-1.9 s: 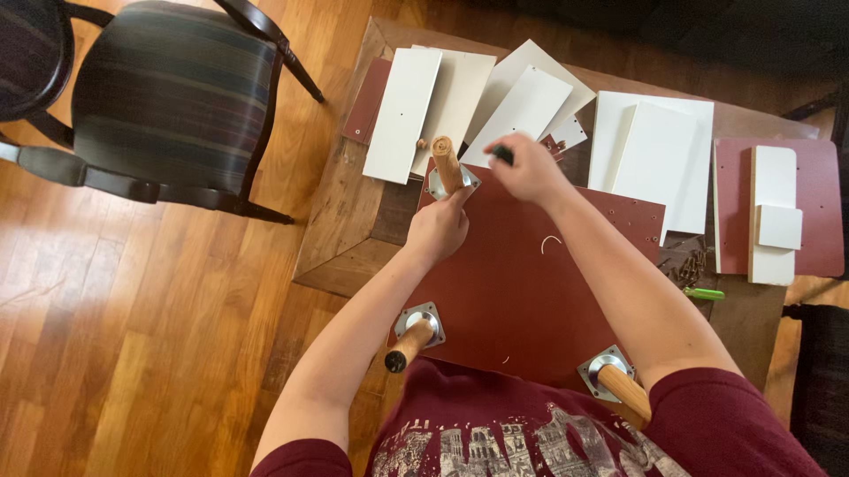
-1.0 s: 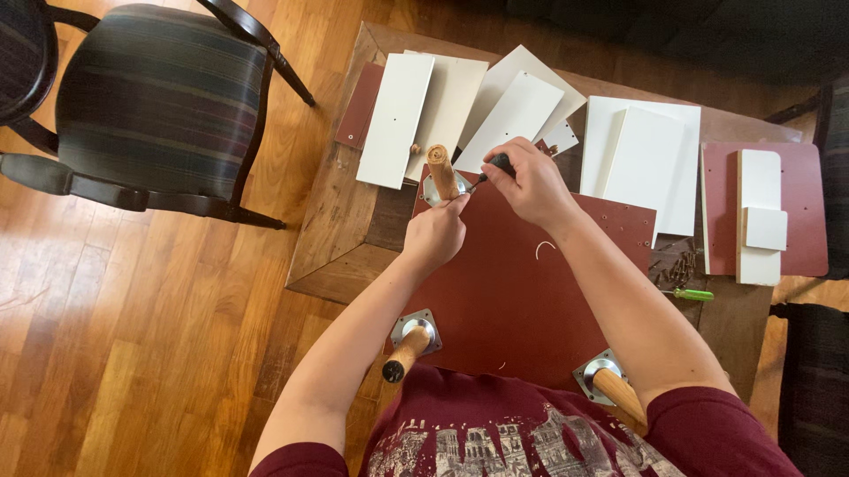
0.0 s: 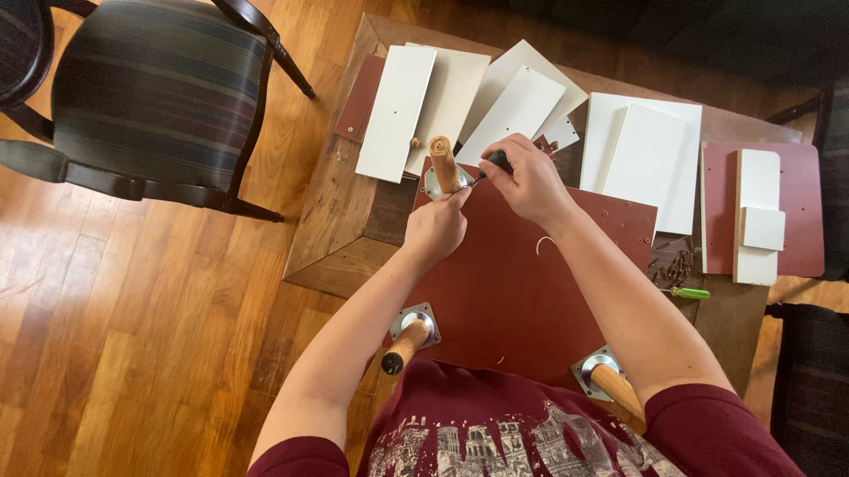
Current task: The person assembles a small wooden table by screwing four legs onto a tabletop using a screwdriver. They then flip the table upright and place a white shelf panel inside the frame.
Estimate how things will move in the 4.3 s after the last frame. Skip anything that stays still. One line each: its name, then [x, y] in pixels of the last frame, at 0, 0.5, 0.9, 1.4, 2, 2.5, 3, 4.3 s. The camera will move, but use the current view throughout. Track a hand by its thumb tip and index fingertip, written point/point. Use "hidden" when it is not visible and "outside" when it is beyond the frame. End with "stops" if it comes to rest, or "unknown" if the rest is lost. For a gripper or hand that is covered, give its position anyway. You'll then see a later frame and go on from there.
black-handled screwdriver: [490, 164] [492, 164] [488, 168] [487, 167] [478, 171] [472, 166] [469, 172] [463, 174]
left hand: [456, 213]/[466, 188] [457, 214]/[466, 189] [458, 212]/[466, 188] [457, 212]/[466, 187] [460, 208]/[468, 190] [475, 174]/[468, 168] [476, 176]/[470, 170] [469, 184]/[464, 182]
right hand: [484, 164]/[486, 156] [486, 168]/[487, 155] [481, 171]/[484, 159] [480, 171]/[484, 160] [472, 179]/[482, 167] [479, 175]/[465, 152] [470, 181]/[472, 167] [467, 189]/[482, 171]

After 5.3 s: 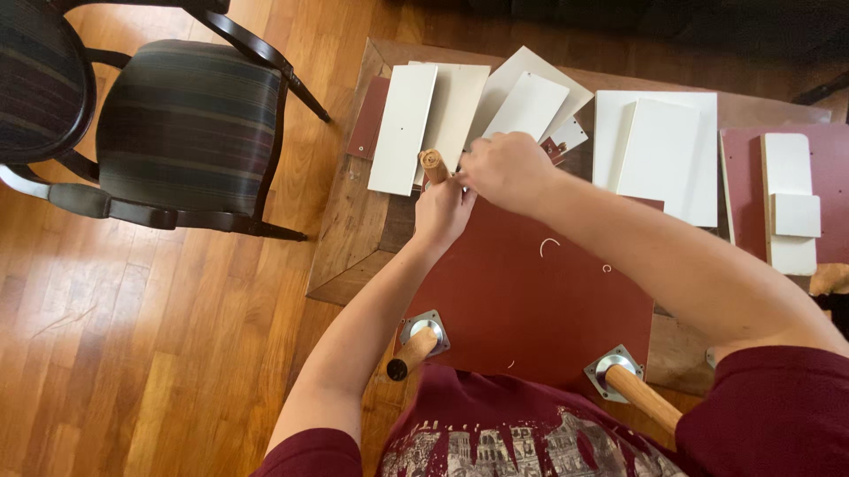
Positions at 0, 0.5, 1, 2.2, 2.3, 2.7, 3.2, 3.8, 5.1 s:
black-handled screwdriver: [463, 179] [463, 182] [462, 177] [848, 303] outside [751, 332] [665, 323] [731, 368] [807, 190]
wooden leg with metal plate: [711, 356] [711, 356] [711, 356] [711, 356] [711, 356] [711, 356] [711, 356] [718, 355] [715, 190]
left hand: [473, 187]/[470, 187] [476, 185]/[464, 195] [471, 207]/[471, 180] [769, 313]/[760, 312] [784, 315]/[774, 313] [735, 328]/[724, 324] [636, 315]/[634, 309] [669, 353]/[667, 346] [603, 201]/[618, 177]
right hand: [466, 181]/[480, 170] [474, 184]/[478, 178] [474, 187]/[488, 179] [828, 303]/[823, 293] [836, 312]/[829, 304] [746, 325]/[740, 320] [667, 298]/[662, 303] [722, 365]/[740, 353] [762, 186]/[778, 158]

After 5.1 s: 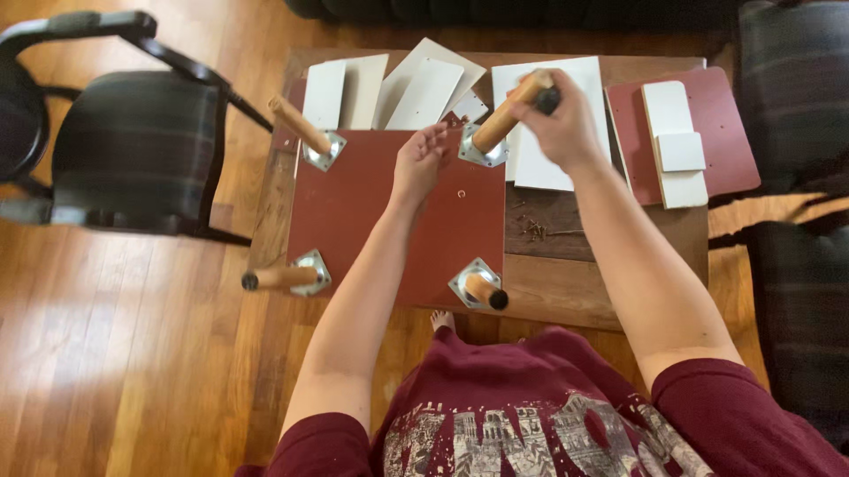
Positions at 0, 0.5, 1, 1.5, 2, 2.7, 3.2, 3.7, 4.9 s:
black-handled screwdriver: [547, 101] [514, 123] [512, 128] [505, 112] [501, 110] [513, 112] [513, 109] [511, 110] [537, 122]
wooden leg with metal plate: [503, 119] [495, 128] [487, 130] [478, 122] [476, 121] [485, 119] stops
left hand: [438, 150]/[445, 128] [470, 153]/[474, 134] [477, 154]/[475, 127] [474, 151]/[463, 128] [473, 150]/[459, 129] [481, 150]/[469, 125] [481, 148]/[468, 124] [479, 148]/[469, 123] [458, 152]/[445, 120]
right hand: [510, 104]/[522, 80] [491, 123]/[504, 100] [491, 131]/[498, 102] [485, 116]/[489, 91] [484, 112]/[485, 88] [494, 114]/[499, 92] [495, 111]/[498, 90] [492, 112]/[497, 91] [518, 122]/[520, 108]

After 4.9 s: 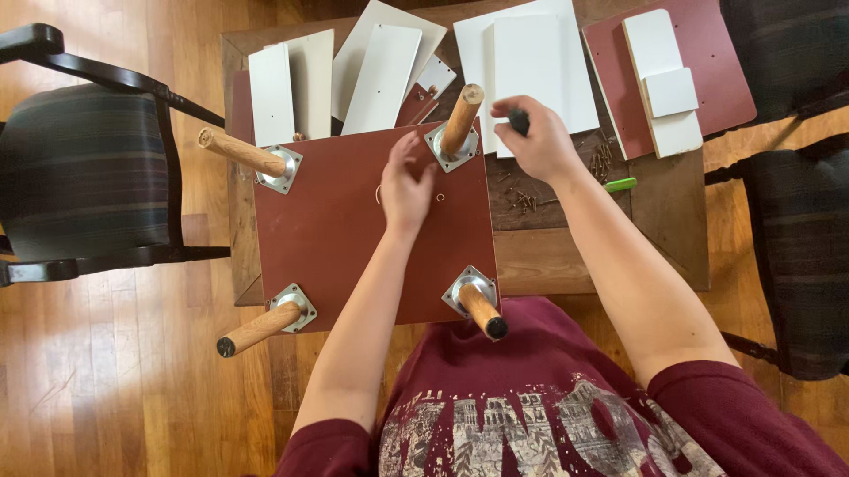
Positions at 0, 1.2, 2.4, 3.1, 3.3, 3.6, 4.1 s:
black-handled screwdriver: [516, 121] [470, 131] [545, 158] [557, 228] [536, 226] [520, 227] [540, 223]
wooden leg with metal plate: [460, 123] [449, 125] [449, 157] stops
left hand: [435, 164]/[413, 132] [445, 192]/[435, 163] [522, 209]/[528, 197] [503, 241]/[501, 239] [514, 238]/[506, 235] [516, 234]/[511, 232] [515, 231]/[512, 230]
right hand: [496, 124]/[495, 106] [445, 139]/[455, 113] [525, 155]/[526, 150] [545, 230]/[547, 231] [529, 228]/[531, 225] [516, 230]/[520, 225] [530, 222]/[534, 221]

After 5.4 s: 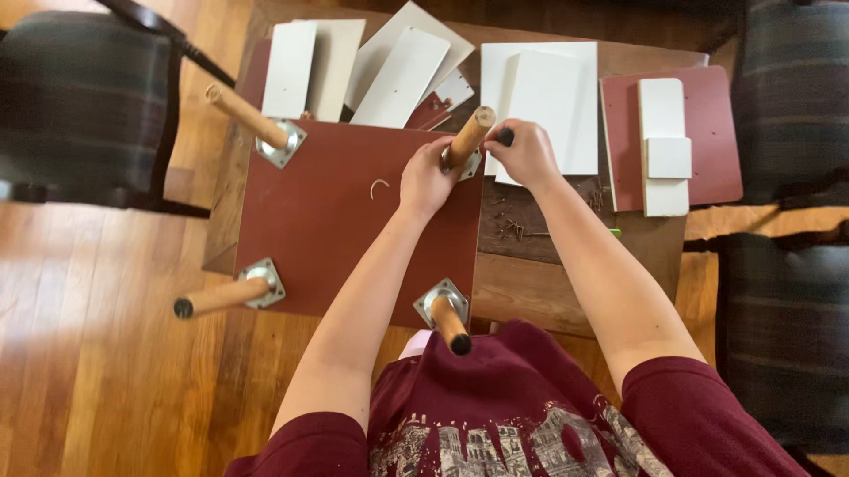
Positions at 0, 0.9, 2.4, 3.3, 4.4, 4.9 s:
black-handled screwdriver: [504, 136] [514, 153] [513, 131] [501, 126] stops
right hand: [486, 145]/[491, 141] [483, 156]/[479, 141] [508, 133]/[508, 119] [494, 138]/[503, 120] [499, 136]/[492, 115] [497, 140]/[498, 122]

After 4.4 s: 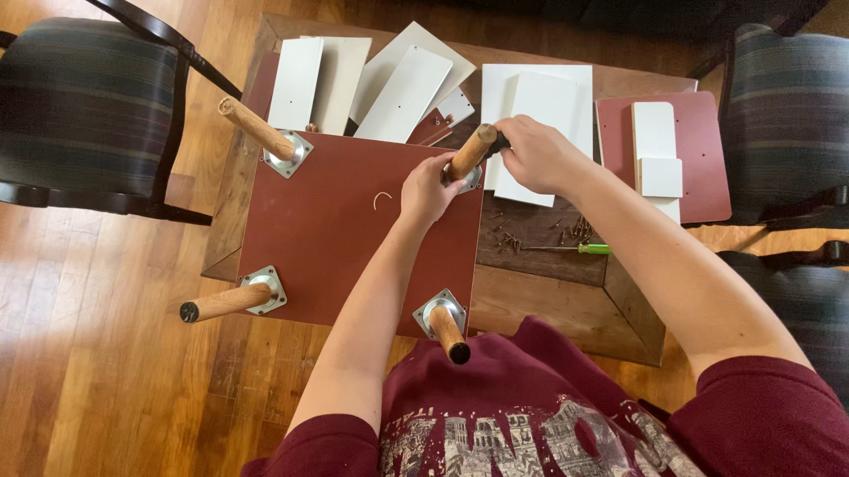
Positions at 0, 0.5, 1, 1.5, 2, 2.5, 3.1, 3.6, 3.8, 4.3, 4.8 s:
left hand: [463, 184]/[458, 154] [463, 185]/[458, 156] [489, 162]/[478, 148] [488, 167]/[480, 153] stops
right hand: [499, 152]/[493, 131] [497, 156]/[499, 138] [479, 167]/[505, 153] [495, 157]/[499, 140] [494, 155]/[513, 140] [494, 158]/[514, 143] [494, 152]/[489, 130] [491, 156]/[495, 143] [496, 161]/[510, 144] [492, 164]/[506, 145] [492, 162]/[500, 142]

